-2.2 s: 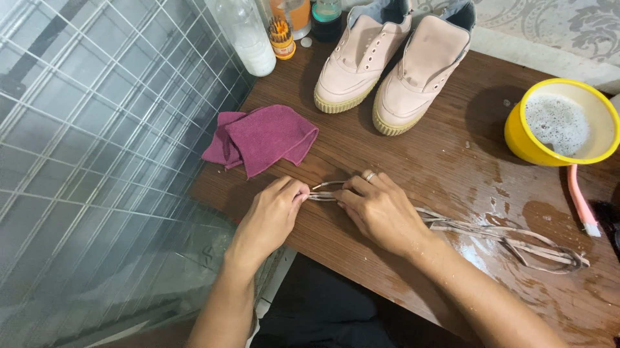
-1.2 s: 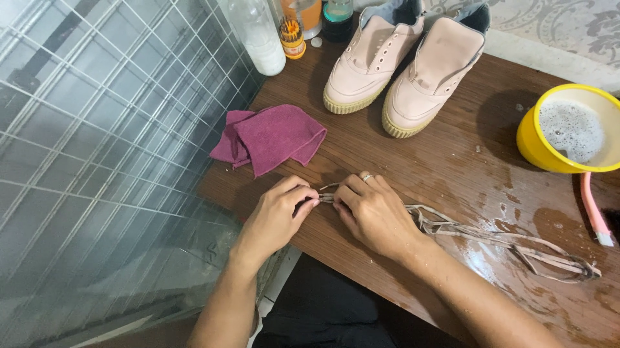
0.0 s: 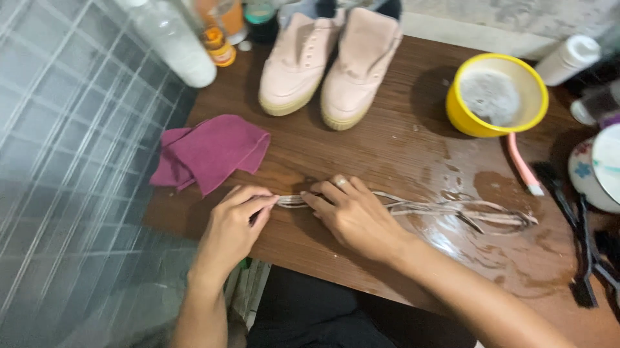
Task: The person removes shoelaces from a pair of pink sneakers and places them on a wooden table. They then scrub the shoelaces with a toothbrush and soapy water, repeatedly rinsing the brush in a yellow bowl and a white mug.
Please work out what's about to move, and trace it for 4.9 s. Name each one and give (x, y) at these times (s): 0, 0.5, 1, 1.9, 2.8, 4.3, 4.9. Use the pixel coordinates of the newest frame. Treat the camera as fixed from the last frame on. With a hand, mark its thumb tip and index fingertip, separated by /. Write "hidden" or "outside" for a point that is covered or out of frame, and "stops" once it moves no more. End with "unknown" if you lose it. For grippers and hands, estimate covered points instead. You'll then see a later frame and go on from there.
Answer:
bunch of pale pink shoelaces: (412, 207) (384, 209) (395, 210) (415, 210) (416, 207) (394, 211) (389, 214)
pink scrubbing brush: (520, 164) (520, 164) (520, 164) (520, 164) (606, 90) (414, 200) (491, 197)
left hand: (268, 203)/(277, 202) (270, 207)/(277, 201) (268, 209)/(276, 200) (401, 220)/(406, 204) (397, 210)/(404, 207) (377, 217)/(384, 213) (373, 222)/(379, 216)
right hand: (316, 210)/(310, 201) (498, 226)/(498, 219) (539, 239)/(530, 214) (492, 210)/(495, 192) (619, 115)/(608, 97) (433, 239)/(423, 194) (473, 233)/(493, 179)

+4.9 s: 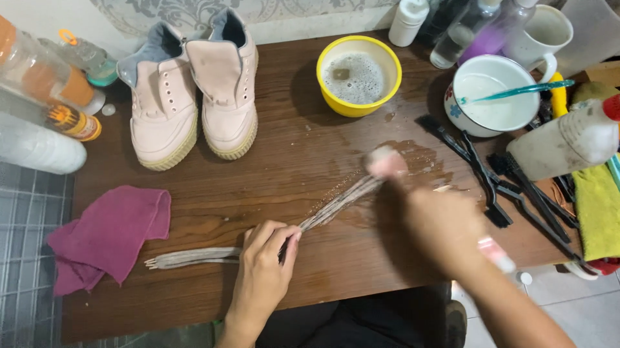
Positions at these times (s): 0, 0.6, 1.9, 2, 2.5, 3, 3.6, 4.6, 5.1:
bunch of pale pink shoelaces: (308, 224) (304, 227) (305, 222) (337, 202) (306, 225) (308, 224) (308, 225) (311, 223) (337, 204)
pink scrubbing brush: (392, 169) (357, 186) (342, 196) (327, 229) (345, 202) (356, 196) (413, 159) (344, 197) (319, 227)
right hand: (388, 209)/(385, 153) (391, 230)/(392, 225) (382, 226)/(379, 221) (354, 252)/(329, 211) (371, 231)/(379, 248) (387, 232)/(388, 237) (427, 198)/(411, 176) (361, 234)/(372, 227) (373, 255)/(354, 235)

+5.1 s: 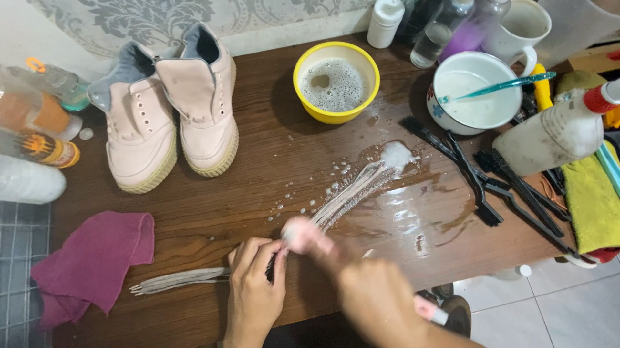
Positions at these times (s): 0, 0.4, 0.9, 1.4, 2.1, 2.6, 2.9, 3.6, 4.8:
bunch of pale pink shoelaces: (325, 216) (302, 236) (334, 206) (328, 214) (302, 237) (299, 237) stops
pink scrubbing brush: (310, 239) (357, 189) (316, 223) (308, 233) (393, 162) (400, 152) (345, 197) (329, 196) (388, 148)
right hand: (366, 264)/(346, 244) (363, 228)/(360, 205) (367, 251)/(338, 214) (366, 259)/(358, 259) (391, 188)/(385, 171) (416, 193)/(396, 176) (359, 223)/(365, 228) (376, 228)/(361, 223) (390, 174)/(392, 166)

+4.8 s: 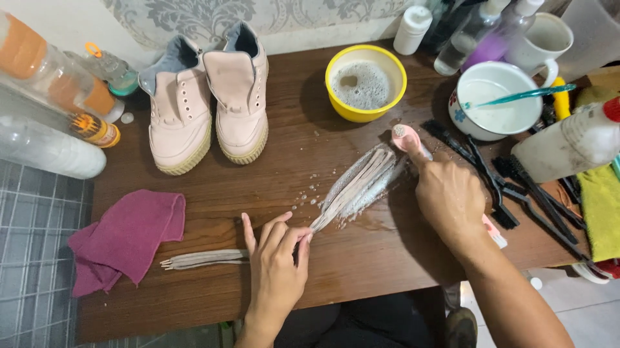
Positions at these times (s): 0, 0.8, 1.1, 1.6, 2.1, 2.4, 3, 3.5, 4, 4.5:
bunch of pale pink shoelaces: (322, 220) (317, 219) (315, 222) (335, 205) (317, 223) stops
pink scrubbing brush: (412, 145) (358, 187) (332, 206) (324, 227) (340, 216) (376, 165) (339, 206) (373, 173) (391, 162) (411, 142)
right hand: (413, 169)/(414, 163) (373, 216)/(359, 182) (382, 225)/(339, 191) (375, 247)/(334, 214) (368, 232)/(349, 210) (402, 201)/(373, 161) (371, 227)/(352, 212) (381, 206)/(379, 181) (401, 194)/(385, 156) (410, 179)/(393, 141)

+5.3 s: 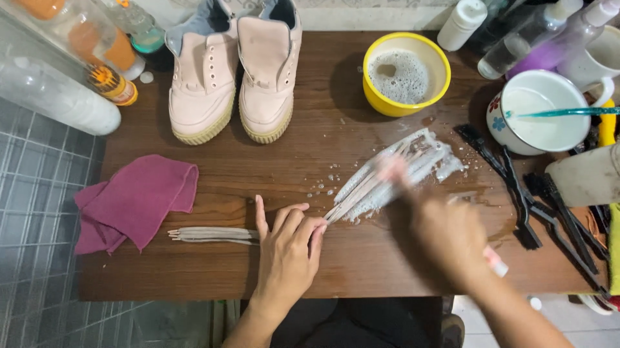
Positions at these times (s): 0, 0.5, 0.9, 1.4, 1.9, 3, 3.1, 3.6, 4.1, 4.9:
bunch of pale pink shoelaces: (336, 213) (337, 217) (336, 215) (335, 216) (336, 215) (336, 216) (333, 219) (312, 236) (358, 190) (365, 186)
pink scrubbing brush: (395, 173) (427, 157) (406, 165) (417, 160) (421, 159) (396, 155) (372, 172) (351, 212) stops
left hand: (322, 229)/(323, 230) (321, 230)/(323, 231) (323, 230)/(323, 229) (321, 230)/(321, 231) (320, 232)/(321, 232) (324, 236)/(324, 231) (321, 246)/(320, 230) (223, 237)/(232, 225) (306, 191)/(317, 193) (369, 170)/(382, 149)
right hand: (404, 205)/(392, 162) (424, 184)/(426, 168) (405, 202)/(403, 158) (417, 194)/(413, 148) (433, 192)/(414, 151) (418, 187)/(400, 153) (394, 205)/(380, 168) (393, 244)/(355, 202) (385, 243)/(356, 205) (383, 247)/(358, 204)

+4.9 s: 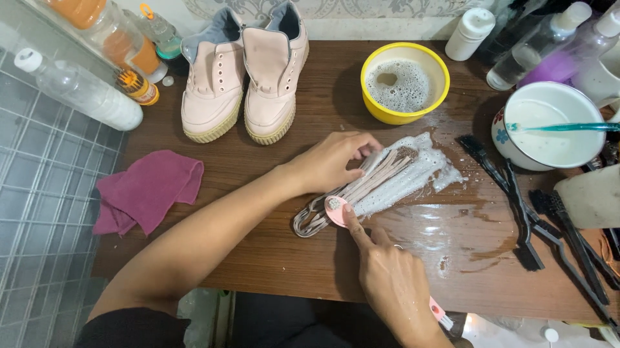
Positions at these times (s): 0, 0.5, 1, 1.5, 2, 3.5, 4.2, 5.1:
bunch of pale pink shoelaces: (356, 190) (349, 191) (337, 190) (340, 190) (346, 186) (354, 179) (345, 190) (352, 184)
pink scrubbing brush: (342, 214) (340, 211) (348, 205) (386, 171) (406, 157) (344, 186) (384, 179) (355, 190)
left hand: (361, 175)/(375, 154) (305, 242)/(310, 221) (295, 235)/(296, 230) (293, 227)/(292, 215) (296, 228)/(291, 216) (293, 228)/(289, 221) (295, 230)/(286, 224) (294, 232)/(284, 226)
right hand: (372, 252)/(350, 208) (374, 242)/(350, 205) (354, 226)/(355, 203) (406, 201)/(399, 172) (413, 186)/(387, 155) (382, 222)/(372, 217) (392, 214)/(380, 189) (373, 225)/(365, 206)

